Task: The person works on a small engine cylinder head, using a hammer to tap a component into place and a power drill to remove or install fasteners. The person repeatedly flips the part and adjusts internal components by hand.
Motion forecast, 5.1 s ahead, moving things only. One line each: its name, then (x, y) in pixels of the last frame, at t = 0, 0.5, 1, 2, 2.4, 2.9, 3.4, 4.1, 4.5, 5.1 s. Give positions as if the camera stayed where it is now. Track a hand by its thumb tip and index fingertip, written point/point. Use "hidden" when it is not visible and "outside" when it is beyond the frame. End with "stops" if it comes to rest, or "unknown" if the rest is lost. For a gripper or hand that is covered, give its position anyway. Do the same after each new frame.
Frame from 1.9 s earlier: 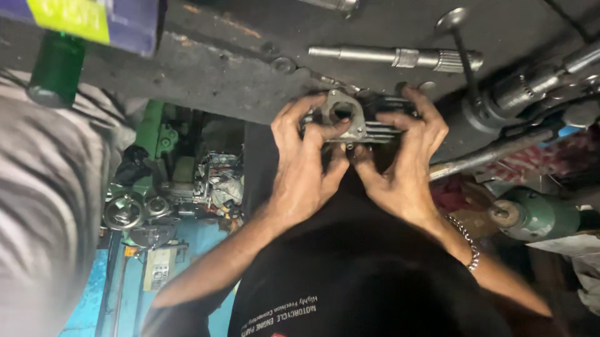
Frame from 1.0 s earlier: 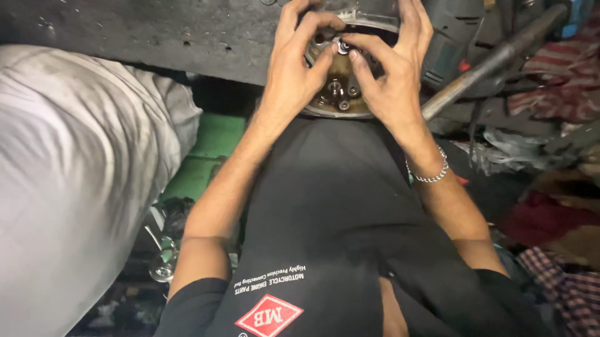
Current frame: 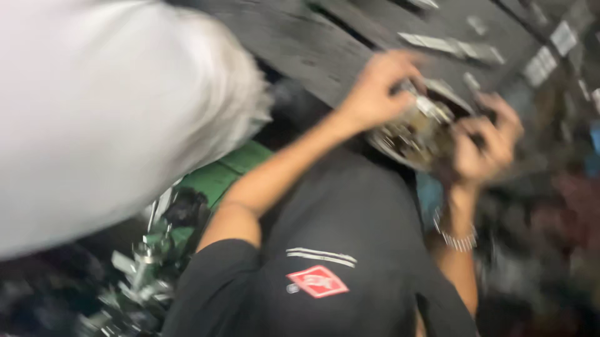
engine cylinder head: (422, 124) (465, 87) (453, 80) (427, 65) (436, 87) (415, 128) (410, 131) (408, 133) (410, 129) (412, 126)
left hand: (406, 97)/(415, 84) (396, 88)/(398, 76) (370, 98)/(372, 78) (463, 92)/(466, 67) (455, 71)/(460, 52) (416, 95)/(429, 62) (410, 116)/(427, 84) (406, 128)/(422, 90) (408, 129)/(415, 91) (406, 131)/(414, 96)
right hand: (459, 132)/(459, 128) (512, 25)/(510, 25) unknown

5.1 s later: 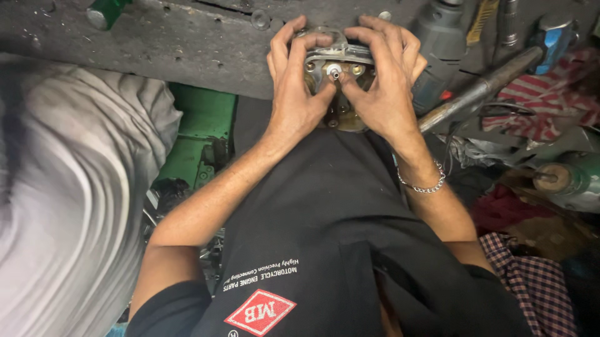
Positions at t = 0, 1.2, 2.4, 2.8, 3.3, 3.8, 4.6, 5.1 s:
engine cylinder head: (336, 79) (341, 78) (347, 85) (348, 87) (349, 91) stops
left hand: (333, 81)/(326, 41) (335, 79)/(332, 45) (338, 89)/(329, 49) (337, 98)/(330, 56) (335, 100)/(330, 62) (335, 101)/(330, 62) (339, 104)/(330, 62) (339, 106)/(330, 65)
right hand: (340, 80)/(348, 34) (345, 79)/(352, 35) (352, 89)/(359, 48) (353, 93)/(364, 64) (356, 94)/(365, 71) (354, 101)/(365, 69) (355, 101)/(365, 68) (351, 99)/(365, 80)

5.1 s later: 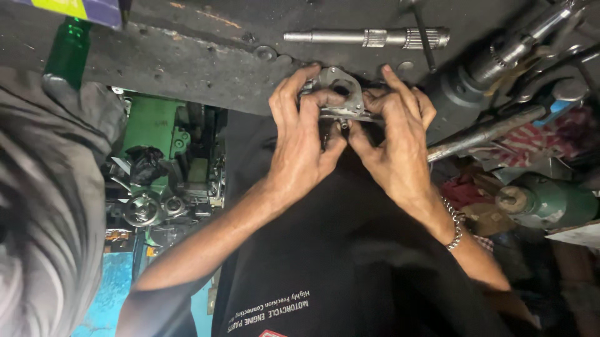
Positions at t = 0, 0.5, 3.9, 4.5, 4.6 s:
engine cylinder head: (345, 103) (344, 103) (351, 115) stops
left hand: (338, 131)/(335, 95) (337, 132)/(334, 96) outside outside outside
right hand: (351, 123)/(370, 110) (354, 123)/(372, 114) (482, 100)/(500, 97) (452, 134)/(483, 118) (459, 139)/(492, 123)

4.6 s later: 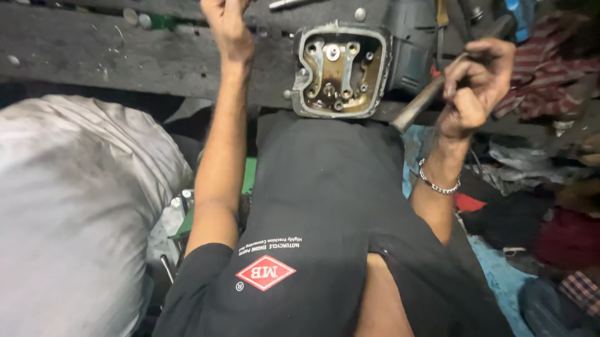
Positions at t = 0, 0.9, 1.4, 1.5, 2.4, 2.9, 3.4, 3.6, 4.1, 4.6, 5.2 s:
blue-headed hammer: (442, 82) (442, 82) (456, 60) (458, 56) (510, 84) (490, 121) (453, 105) (448, 102) (447, 99) (540, 13) (441, 94)
steel shaft punch: hidden outside outside outside (357, 3) (355, 1) hidden hidden hidden (363, 0) (358, 10)
left hand: outside outside outside (319, 1)/outside (386, 21)/(348, 29) (377, 24)/(348, 29) (373, 24)/(355, 27) (368, 25)/(366, 30) (370, 25)/(362, 31) (386, 23)/(365, 24) (382, 25)/(361, 31)
right hand: (461, 84)/(475, 50) (484, 42)/(496, 34) (453, 40)/(511, 27) (450, 41)/(509, 26) (504, 83)/(543, 38) (486, 72)/outside (395, 31)/outside (386, 28)/outside (393, 32)/outside (543, 7)/outside (400, 24)/outside

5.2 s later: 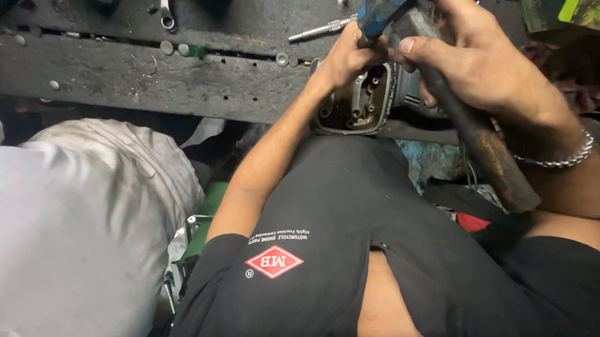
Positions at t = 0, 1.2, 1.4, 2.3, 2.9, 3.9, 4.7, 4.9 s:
engine cylinder head: (354, 97) (354, 97) (354, 97) (354, 97) (347, 96) (343, 99) (346, 89) (347, 86)
blue-headed hammer: (448, 98) (478, 96) (485, 92) (446, 129) stops
steel shaft punch: (365, 41) (341, 14) (292, 5) (274, 17) stops
engine valve: (345, 0) (345, 0) (345, 0) outside (370, 39) (348, 67) (478, 40) (475, 59)
left hand: (386, 53)/(366, 59) (375, 20)/(367, 27) (311, 17)/(296, 4) (375, 36)/(382, 14) (330, 44)/(333, 33) (335, 46)/(333, 37) (355, 56)/(343, 30) (361, 53)/(340, 20)
right hand: (407, 45)/(400, 14) (466, 54)/(464, 10) (473, 75)/(495, 33) (424, 40)/(420, 20) (366, 44)/(366, 30) (352, 78)/(353, 68) (519, 6)/(548, 19) (523, 26)/(550, 33)

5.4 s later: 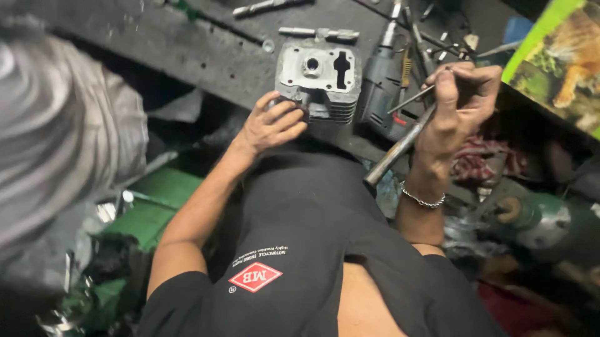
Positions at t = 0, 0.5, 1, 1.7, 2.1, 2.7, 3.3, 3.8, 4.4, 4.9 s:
engine cylinder head: (317, 80) (324, 70) (331, 63) (333, 102) (320, 114) (323, 115) (322, 109) (315, 114) (310, 111) (318, 111)
engine valve: (414, 97) (373, 110) (400, 135) (340, 154) (312, 127) (301, 130) (303, 129) (302, 128) hidden hidden
left hand: (297, 123)/(305, 124) (318, 119)/(279, 80) (328, 96)/(278, 44) (318, 143)/(291, 97) (306, 155)/(274, 113) (298, 138)/(294, 120) (298, 137)/(294, 119) (291, 137)/(291, 120) (290, 132)/(287, 118) (296, 133)/(285, 113)
right hand: (445, 75)/(458, 81) (394, 77)/(410, 74) (427, 110)/(439, 112) (364, 147)/(380, 147) (325, 118)/(334, 120) (315, 138)/(309, 123) (306, 142)/(306, 125) (301, 144)/(301, 125) (334, 90)/(329, 66) (383, 13)/(383, 21)

